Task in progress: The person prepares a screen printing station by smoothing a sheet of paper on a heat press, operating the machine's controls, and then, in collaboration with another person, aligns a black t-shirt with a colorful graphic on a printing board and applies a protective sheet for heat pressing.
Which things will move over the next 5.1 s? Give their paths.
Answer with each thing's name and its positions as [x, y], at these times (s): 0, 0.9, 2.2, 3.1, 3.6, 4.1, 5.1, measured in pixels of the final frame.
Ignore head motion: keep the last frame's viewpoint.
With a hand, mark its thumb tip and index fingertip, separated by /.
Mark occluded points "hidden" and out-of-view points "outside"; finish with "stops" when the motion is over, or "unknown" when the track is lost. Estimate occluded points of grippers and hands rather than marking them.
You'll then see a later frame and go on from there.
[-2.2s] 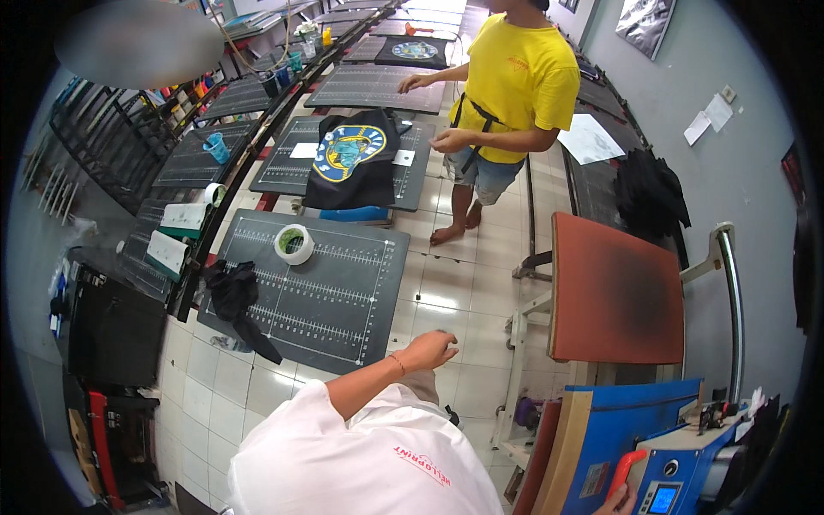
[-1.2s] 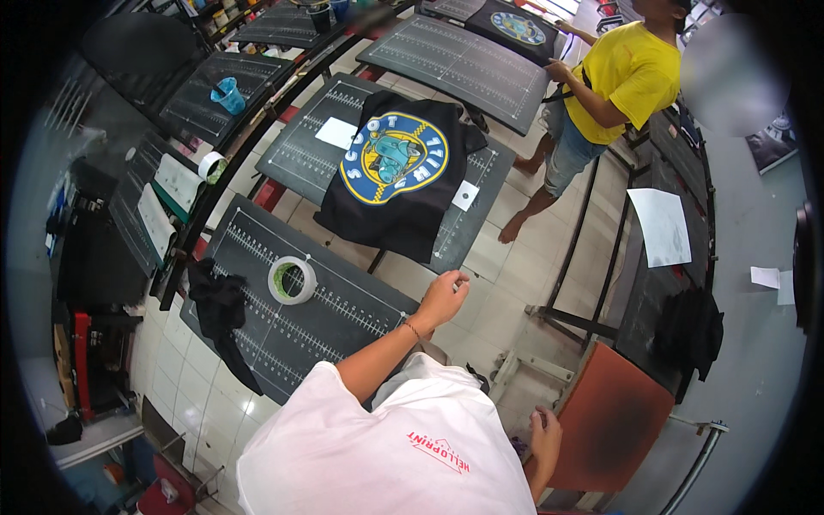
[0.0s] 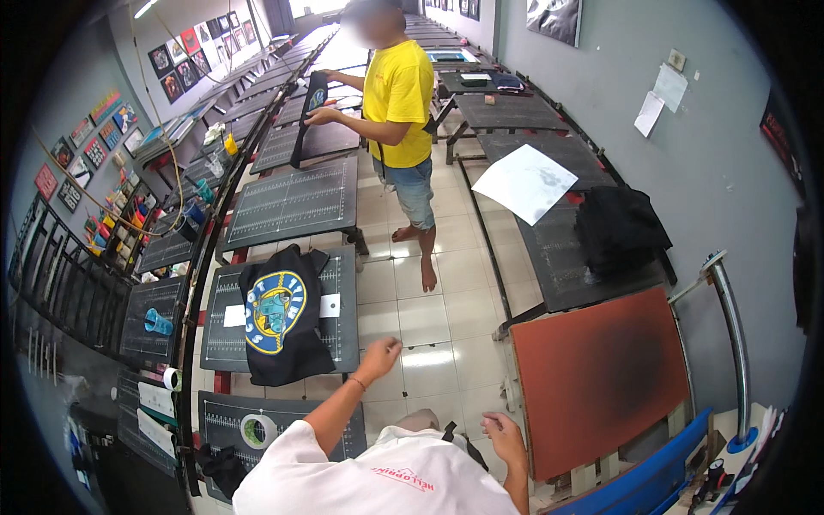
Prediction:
black t-shirt with round scooter graphic: [315, 99] [404, 200] [724, 304] [684, 347] [620, 369] [610, 377] [604, 369]
left hand: [401, 345]/[400, 345] [435, 172]/[432, 165] [728, 214]/[724, 206] [609, 264]/[619, 263] [543, 306]/[554, 308] [535, 355]/[555, 348] [569, 298]/[560, 295]
right hand: [488, 420]/[485, 415] [500, 384]/[499, 377] [728, 388]/[740, 382] [668, 481]/[678, 470] [573, 481]/[590, 471] [554, 456]/[575, 444] [624, 386]/[638, 381]

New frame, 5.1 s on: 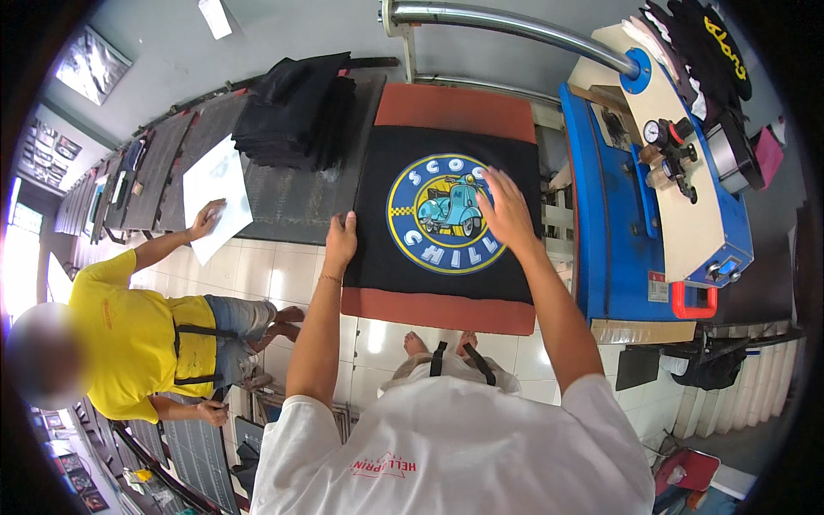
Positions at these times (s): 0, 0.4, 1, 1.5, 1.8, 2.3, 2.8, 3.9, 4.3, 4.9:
white protective paper sheet: [216, 197] [216, 197] [216, 197] [216, 197] [216, 197] [241, 242] [393, 252] [440, 100] [414, 89] [544, 204]
left hand: [350, 212]/[343, 215] [359, 222]/[369, 232] [344, 233]/[346, 243] [332, 244]/[336, 252] [262, 278]/[259, 282] [228, 283]/[225, 279] [453, 303]/[454, 281] [320, 94]/[315, 83] [184, 121]/[181, 109] [478, 406]/[490, 399]
right hand: [480, 195]/[486, 172] [523, 155]/[537, 145] [429, 326]/[443, 288] [432, 304]/[429, 280] [415, 282]/[409, 265] [427, 290]/[418, 275] [445, 276]/[450, 247] [576, 68]/[568, 77] [732, 76]/[714, 38] [617, 77]/[614, 64]

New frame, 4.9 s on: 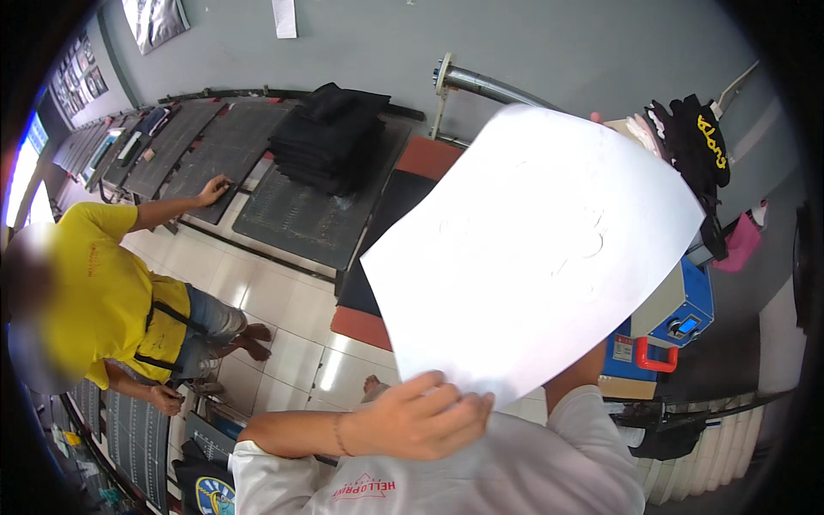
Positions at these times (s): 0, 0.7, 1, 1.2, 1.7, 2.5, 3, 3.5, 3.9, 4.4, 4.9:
white protective paper sheet: [528, 251] [518, 229] [534, 224] [534, 231] [557, 231] [492, 211] [438, 259] [441, 263] stops
blue heat press head with red handle: [667, 303] [667, 303] [667, 303] [667, 303] [667, 303] [667, 303] [667, 303] [667, 303] [667, 303] [667, 303] [618, 273]
left hand: [465, 412]/[478, 404] [551, 345]/[572, 274] [557, 336]/[583, 267] [553, 339]/[579, 277] [516, 332]/[514, 275] [382, 223]/[385, 223] [356, 276]/[354, 274] [357, 280]/[348, 282] [355, 280]/[346, 282] [349, 280]/[337, 276] [316, 297]/[306, 291]
right hand: [601, 154]/[600, 144] [576, 239]/[573, 218] [580, 252]/[578, 229] [579, 250]/[576, 229] [612, 246]/[610, 229] [604, 211]/[599, 200] [519, 281]/[539, 272] [517, 307]/[536, 293] [514, 311]/[532, 298] [560, 314]/[568, 300] [633, 343]/[640, 353]

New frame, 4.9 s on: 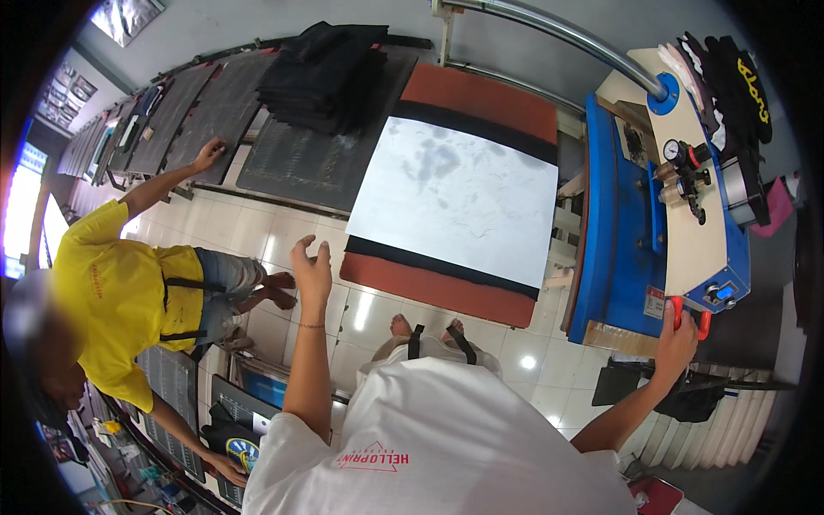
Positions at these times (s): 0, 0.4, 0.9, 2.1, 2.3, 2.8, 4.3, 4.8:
blue heat press head with red handle: [663, 225] [649, 221] [560, 186] [481, 173] [477, 181] stops
left hand: [323, 244]/[314, 238] [433, 282]/[431, 271] [555, 317]/[554, 262] [358, 320]/[352, 303] [330, 364]/[328, 362] [378, 412]/[375, 414] [274, 463]/[267, 458] [265, 453]/[261, 449]
right hand: [670, 305]/[677, 318] [648, 309]/[662, 321] [636, 291]/[683, 275] [572, 264]/[618, 223] [545, 270]/[551, 234] [510, 282]/[528, 246] [499, 298]/[514, 255] [499, 286]/[517, 248]

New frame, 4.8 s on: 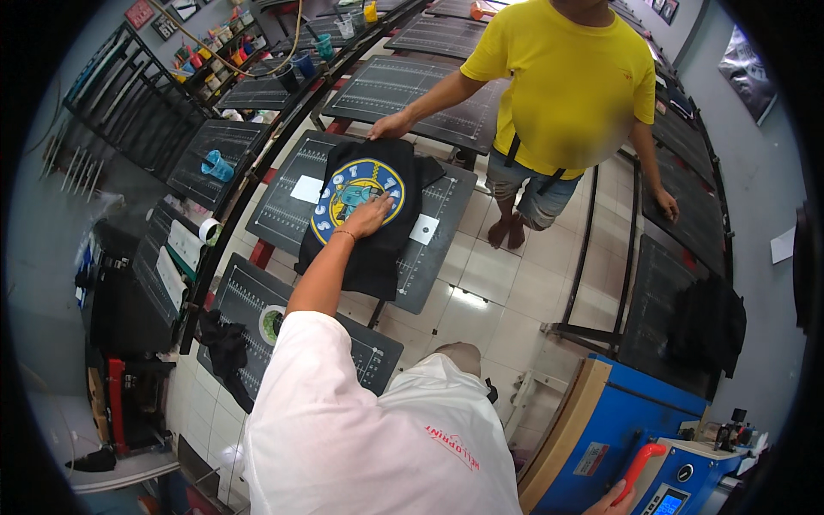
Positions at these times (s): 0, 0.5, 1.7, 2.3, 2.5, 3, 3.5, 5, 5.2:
left hand: [388, 206]/[386, 198] [472, 265]/[469, 260] [453, 292]/[449, 284] stops
right hand: [626, 477]/[634, 481] [618, 485]/[624, 489] [616, 478]/[614, 487] [620, 475]/[620, 483] [620, 475]/[620, 483] [618, 477]/[618, 485] stops

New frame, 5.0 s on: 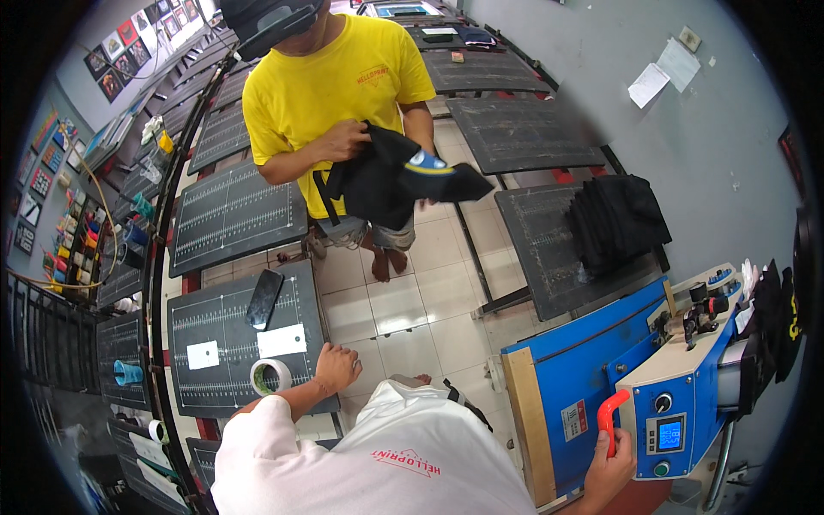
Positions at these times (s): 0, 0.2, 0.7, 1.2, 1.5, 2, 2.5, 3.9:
white protective paper sheet: hidden hidden hidden hidden hidden hidden [595, 313] [578, 256]
blue heat press head with red handle: [631, 373] [631, 373] [631, 373] [631, 373] [641, 374] [663, 375] [656, 371] [652, 377]
left hand: [358, 364]/[351, 361] [358, 365]/[351, 361] [359, 364]/[351, 360] [357, 364]/[350, 362] [356, 365]/[350, 361] [434, 320]/[431, 321] [480, 311]/[479, 313] [526, 239]/[521, 237]
right hand: [606, 430]/[611, 434] [606, 430]/[612, 433] [606, 430]/[612, 434] [604, 430]/[610, 434] [598, 434]/[608, 435] [585, 438]/[599, 443] [585, 445]/[599, 448] [626, 469]/[609, 475]

